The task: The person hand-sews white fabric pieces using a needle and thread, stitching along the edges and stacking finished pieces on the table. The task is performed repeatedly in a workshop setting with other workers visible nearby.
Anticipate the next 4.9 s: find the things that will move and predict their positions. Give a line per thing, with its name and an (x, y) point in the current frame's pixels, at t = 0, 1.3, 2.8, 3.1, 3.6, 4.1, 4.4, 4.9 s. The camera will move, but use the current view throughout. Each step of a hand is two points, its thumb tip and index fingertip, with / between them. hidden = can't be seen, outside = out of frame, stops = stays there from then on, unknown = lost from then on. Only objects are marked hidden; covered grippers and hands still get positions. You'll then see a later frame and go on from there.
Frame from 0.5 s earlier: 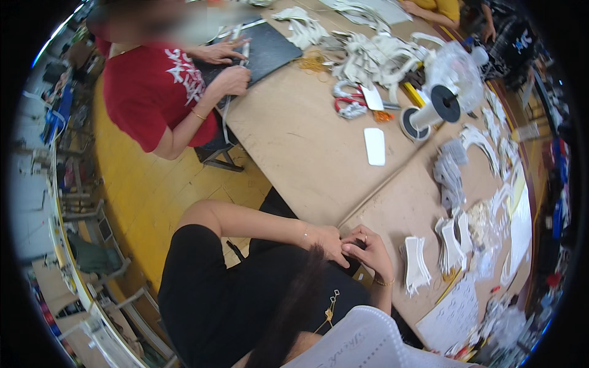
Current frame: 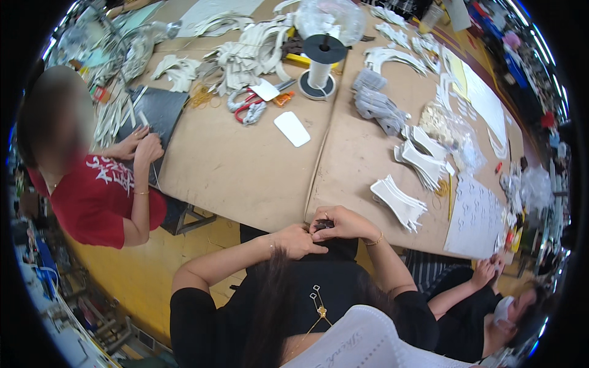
purple thread snips: hidden hidden (345, 219) (332, 209) (335, 211) (339, 214) (340, 220) (341, 222)
left hand: (302, 252)/(324, 250) (293, 205)/(291, 188) (260, 204)/(263, 185) (248, 197)/(253, 179) (256, 201)/(261, 184) (264, 203)/(267, 186) stops
right hand: (314, 237)/(314, 230) (351, 219)/(353, 214) (338, 219)/(343, 216) (328, 199)/(332, 196) (332, 201)/(334, 198) (336, 203)/(335, 199) (339, 209)/(338, 204) (340, 210)/(339, 204)

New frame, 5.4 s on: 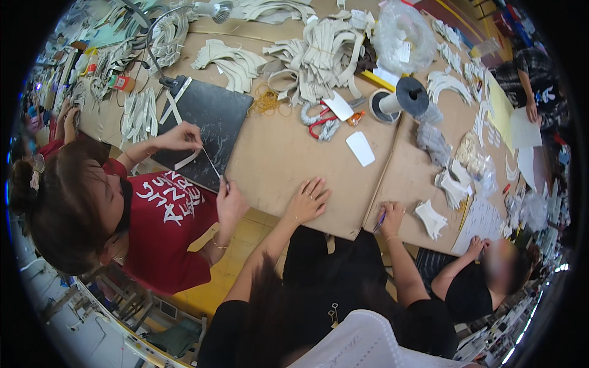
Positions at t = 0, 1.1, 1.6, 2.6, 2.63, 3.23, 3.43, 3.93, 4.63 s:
purple thread snips: (381, 218) (380, 212) (380, 206) (413, 209) (412, 210) (418, 214) (428, 197) hidden hidden
stack of white fabric pieces: (430, 219) (430, 219) (430, 219) (410, 219) (409, 220) (400, 214) (402, 203) (393, 195) (399, 187)
left hand: (323, 205)/(329, 190) (308, 247)/(294, 246) (296, 249)/(295, 247) (406, 221)/(402, 224) (407, 221)/(404, 224) (400, 207)/(394, 209) (399, 192)/(398, 195) (388, 184)/(388, 194) (398, 184)/(391, 180)
right hand: (382, 207)/(383, 205) (383, 202)/(384, 198) (379, 203)/(382, 197) (409, 210)/(413, 208) (409, 211)/(412, 209) (414, 210)/(408, 211) (421, 202)/(424, 200) (437, 186)/(445, 174) (435, 200)/(448, 190)

